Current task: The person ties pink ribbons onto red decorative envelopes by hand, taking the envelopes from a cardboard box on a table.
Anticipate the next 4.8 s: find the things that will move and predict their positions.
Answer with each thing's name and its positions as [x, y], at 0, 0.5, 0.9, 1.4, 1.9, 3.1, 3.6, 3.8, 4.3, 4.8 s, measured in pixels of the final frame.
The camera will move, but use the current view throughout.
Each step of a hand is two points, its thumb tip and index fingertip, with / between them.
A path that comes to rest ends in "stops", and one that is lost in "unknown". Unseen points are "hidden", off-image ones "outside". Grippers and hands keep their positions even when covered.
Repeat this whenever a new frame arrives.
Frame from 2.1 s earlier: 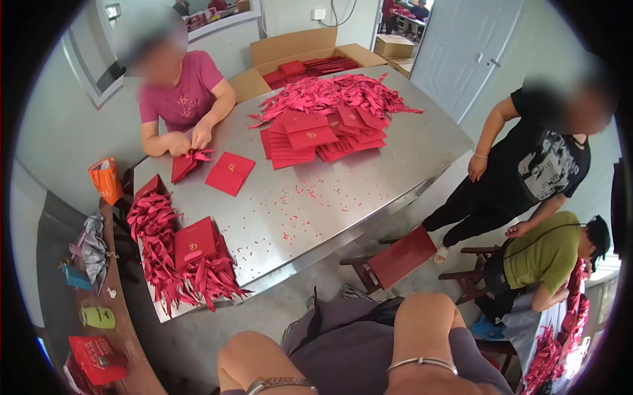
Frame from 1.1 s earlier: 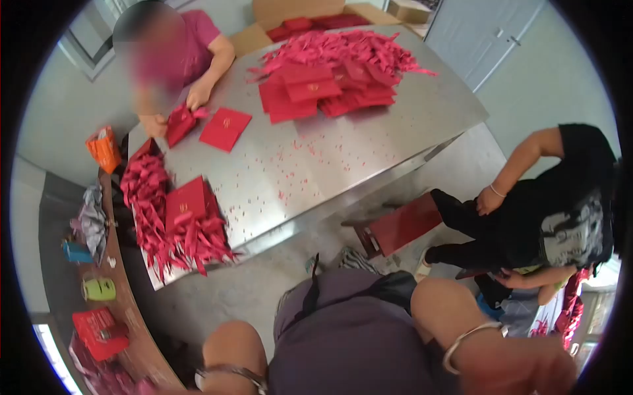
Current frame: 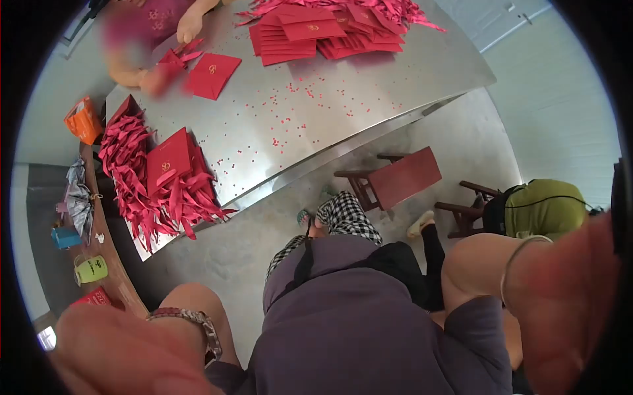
red paper gift bag with gold logo: hidden hidden hidden hidden [365, 18] [367, 37] stops
stack of red paper gift bags: [364, 35] [364, 35] [364, 35] [364, 35] [362, 32] [384, 24] [360, 38] stops
heap of pink ribbons: [356, 8] [356, 8] [356, 8] [356, 8] [356, 8] [356, 8] outside [339, 4] stops

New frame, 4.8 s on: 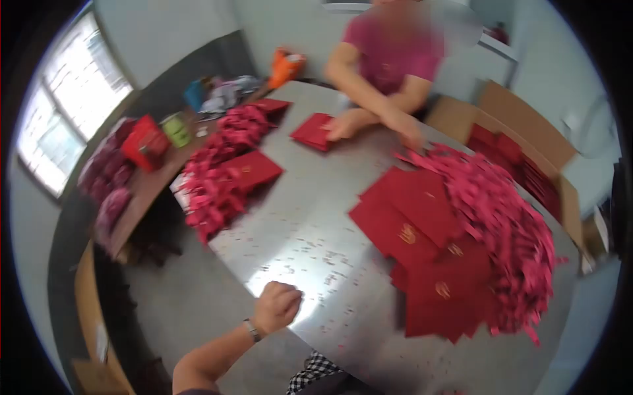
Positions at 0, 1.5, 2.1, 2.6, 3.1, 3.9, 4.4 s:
red paper gift bag with gold logo: [445, 294] [445, 294] [428, 348] [404, 375] [397, 371] stops
pink satin ribbon: hidden hidden [504, 348] [473, 365] [467, 364] [464, 364] [458, 363]

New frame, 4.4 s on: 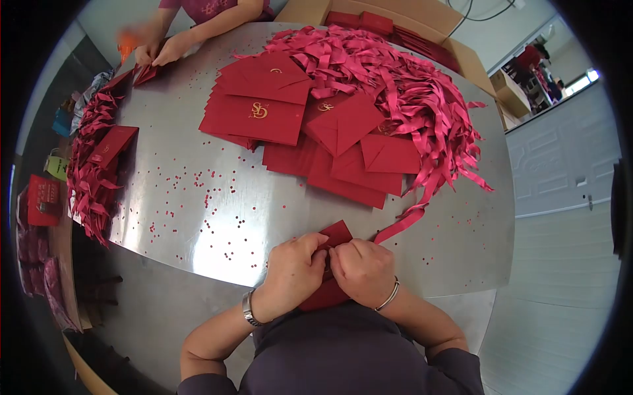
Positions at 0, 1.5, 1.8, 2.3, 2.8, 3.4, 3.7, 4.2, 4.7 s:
red paper gift bag with gold logo: [326, 269] [312, 271] [307, 265] [311, 265] [311, 266] [302, 274] [304, 275] [299, 268] [294, 268]
pink satin ribbon: [396, 228] [377, 233] [299, 228] [314, 239] [322, 246] [310, 249] [310, 249] [298, 238] [294, 239]
left hand: [322, 251]/[322, 239] [300, 240]/[304, 239] [229, 212]/[226, 201] [281, 262]/[273, 259] [278, 263]/[270, 258] [271, 276]/[270, 266] [276, 274]/[277, 266] [274, 272]/[275, 264] [271, 275]/[271, 266]
right hand: [335, 252]/[343, 256] [318, 256]/[330, 248] [322, 252]/[335, 250] [354, 264]/[356, 256] [401, 311]/[388, 284] [360, 306]/[336, 272] [329, 298]/[315, 289] [289, 281]/[293, 278] [281, 273]/[292, 278]

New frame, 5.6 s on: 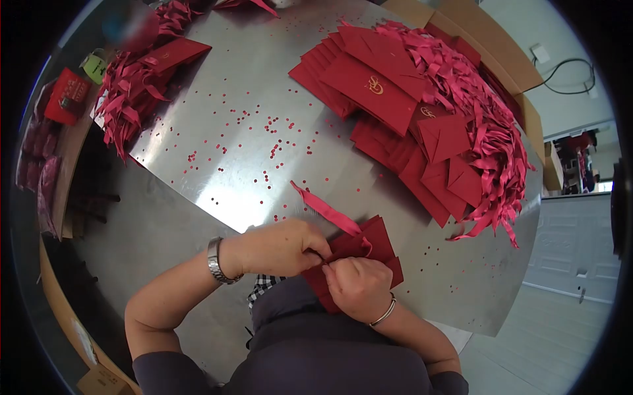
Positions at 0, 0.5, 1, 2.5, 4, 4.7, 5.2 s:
red paper gift bag with gold logo: [354, 259] [355, 258] [346, 260] [460, 260] [378, 256] [379, 256] [373, 266]
pink satin ribbon: [356, 231] [355, 229] [336, 220] [459, 249] [389, 187] [385, 189] [381, 191]
pink satin ribbon: hidden hidden hidden [488, 230] [464, 242] [451, 234] [450, 241]
left hand: [317, 263]/[326, 259] [306, 251]/[313, 245] [288, 206]/[288, 200] [424, 256]/[441, 258] [378, 234]/[379, 220] [378, 239]/[388, 227] [377, 241]/[381, 234]
right hand: [326, 269]/[339, 272] [349, 295]/[350, 284] [357, 293]/[368, 275] [464, 255]/[472, 250] [399, 242]/[405, 239] [391, 241]/[398, 246] [384, 242]/[395, 244]

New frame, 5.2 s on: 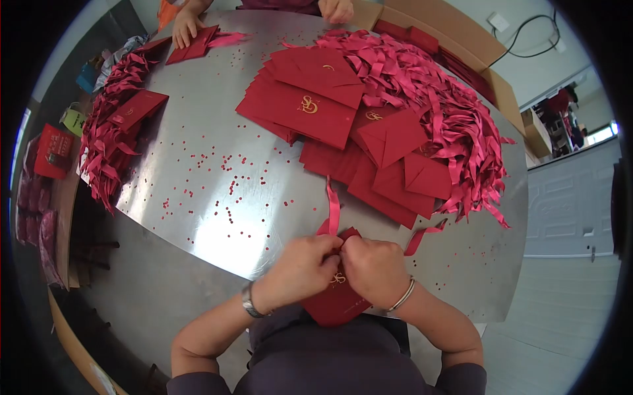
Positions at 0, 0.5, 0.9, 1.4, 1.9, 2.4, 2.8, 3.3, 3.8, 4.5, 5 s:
red paper gift bag with gold logo: [336, 280] [330, 282] [326, 280] [333, 276] [335, 277] [325, 275] [318, 274] [318, 272] [321, 270] [313, 271] [318, 267]
pink satin ribbon: [332, 207] [331, 210] [322, 217] [320, 218] [326, 216] [321, 222] [307, 218] [309, 217] [311, 213] [306, 211] [304, 212]
pink satin ribbon: [413, 243] [386, 259] [323, 245] [347, 257] [353, 257] [315, 240] [305, 238] stops
left hand: [336, 256]/[340, 249] [327, 251]/[329, 249] [249, 218]/[247, 204] [298, 274]/[292, 264] [297, 278]/[294, 267] [290, 283]/[292, 274] [284, 284]/[287, 274] [281, 277]/[284, 270] [282, 273]/[286, 269] stops
right hand: [344, 255]/[354, 256] [339, 269]/[355, 253] [342, 276]/[355, 262] [404, 307]/[402, 273] [404, 309]/[398, 299] [309, 288]/[313, 284] [296, 279]/[306, 281] [298, 281]/[305, 285] [293, 277]/[300, 280] [292, 278]/[300, 280] [311, 303]/[311, 290]

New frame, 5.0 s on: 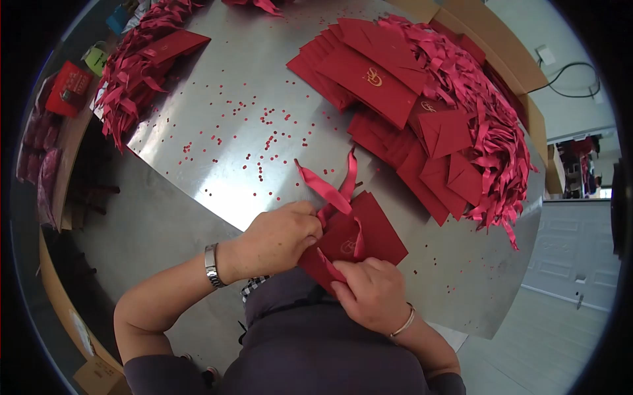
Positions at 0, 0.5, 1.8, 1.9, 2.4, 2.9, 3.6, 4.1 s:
red paper gift bag with gold logo: [351, 245] [350, 243] [474, 242] [507, 234] [548, 185] [541, 183] stops
pink satin ribbon: [348, 184] [342, 180] [517, 208] hidden hidden hidden hidden hidden
pink satin ribbon: [344, 207] [322, 193] [467, 214] [509, 204] [555, 173] [544, 171] stops
heap of pink ribbons: [471, 99] [471, 99] [471, 99] [471, 99] [471, 99] [474, 109] [479, 126] [474, 124]
left hand: [313, 242]/[315, 241] [285, 193]/[289, 188] [425, 264]/[434, 240] [427, 266]/[436, 244] [427, 241]/[425, 233] unknown
right hand: [336, 283]/[340, 268] [352, 282]/[382, 238] [505, 279]/[507, 263] [525, 273]/[526, 262] [555, 207]/[550, 205] unknown

